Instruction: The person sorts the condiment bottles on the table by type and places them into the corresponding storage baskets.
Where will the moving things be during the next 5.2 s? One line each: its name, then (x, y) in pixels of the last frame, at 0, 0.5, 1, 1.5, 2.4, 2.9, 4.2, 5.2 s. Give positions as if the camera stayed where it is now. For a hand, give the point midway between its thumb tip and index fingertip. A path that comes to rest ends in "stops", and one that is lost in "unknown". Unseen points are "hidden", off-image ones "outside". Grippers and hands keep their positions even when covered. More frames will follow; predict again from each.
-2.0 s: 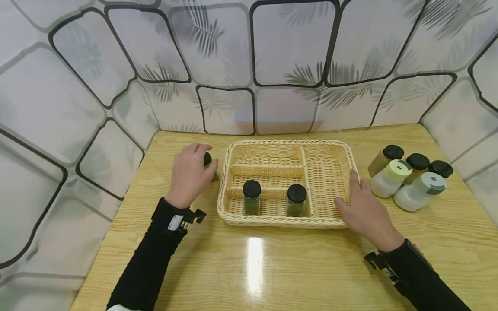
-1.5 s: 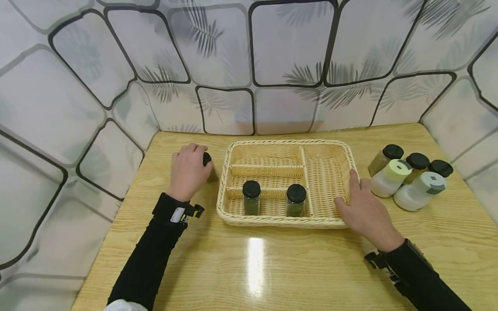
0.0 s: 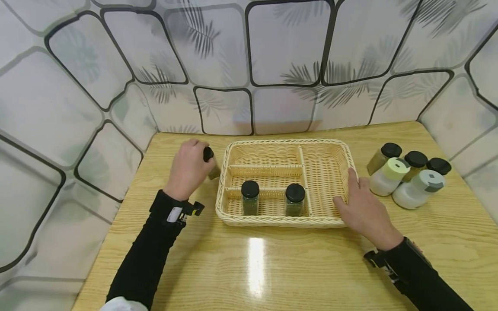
black-capped spice jar with brown powder: (212, 162) (213, 156) (229, 151) (257, 150) (281, 156) (290, 163) (293, 174) (295, 173)
left hand: (209, 154) (211, 146) (228, 139) (257, 142) (281, 150) (289, 155) (291, 164) (292, 167)

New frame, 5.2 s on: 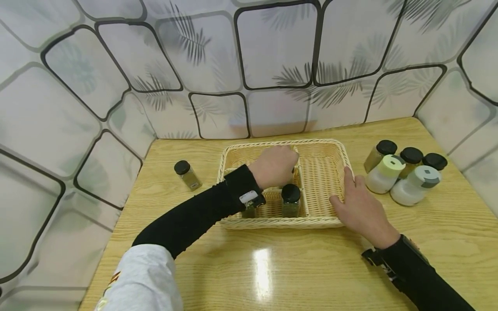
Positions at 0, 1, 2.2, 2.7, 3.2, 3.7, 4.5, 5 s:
black-capped spice jar with brown powder: (187, 175) (187, 175) (187, 175) (187, 176) (187, 176) (188, 174) (188, 170) (193, 161)
left hand: (286, 169) (272, 147) (198, 151) (190, 163) (189, 165) (188, 164) (188, 159) (193, 151)

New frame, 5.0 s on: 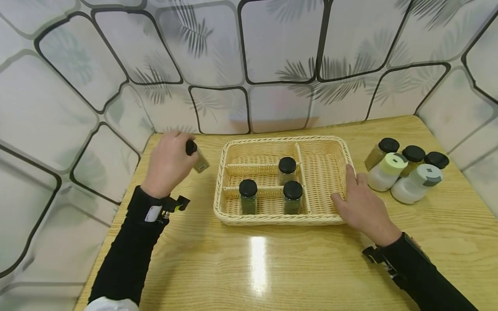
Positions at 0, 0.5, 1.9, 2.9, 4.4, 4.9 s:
black-capped spice jar with brown powder: (196, 156) (213, 151) (259, 158) (269, 168) (269, 174) (269, 175)
left hand: (194, 146) (213, 140) (258, 150) (266, 161) (267, 168) (266, 169)

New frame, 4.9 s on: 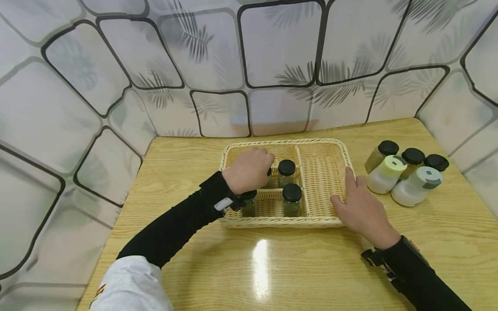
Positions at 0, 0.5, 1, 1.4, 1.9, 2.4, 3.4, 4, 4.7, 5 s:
left hand: (266, 172) (265, 160) (240, 154) (224, 157) (221, 168) stops
right hand: (341, 180) (340, 180) (340, 180) (340, 180) (341, 180) (340, 180) (341, 180) (340, 177) (367, 142) (368, 140)

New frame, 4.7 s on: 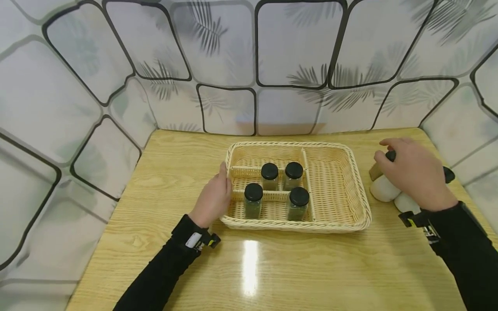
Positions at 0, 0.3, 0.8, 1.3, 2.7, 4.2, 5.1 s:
black-capped spice jar with tan powder: (380, 167) (380, 167) (381, 165) (381, 165) (376, 142) (311, 136) (275, 144)
right hand: (377, 150) (378, 148) (383, 151) (384, 154) (374, 132) (306, 126) (271, 136)

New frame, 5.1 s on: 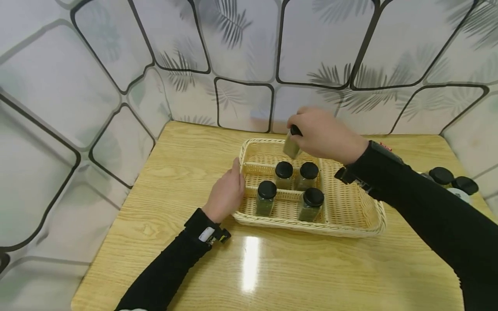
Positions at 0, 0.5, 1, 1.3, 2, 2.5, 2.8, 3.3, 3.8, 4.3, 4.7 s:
black-capped spice jar with tan powder: (293, 143) (274, 148) (261, 158) (257, 164) (255, 173) stops
right hand: (290, 134) (270, 142) (256, 151) (252, 160) (253, 170) (250, 175) stops

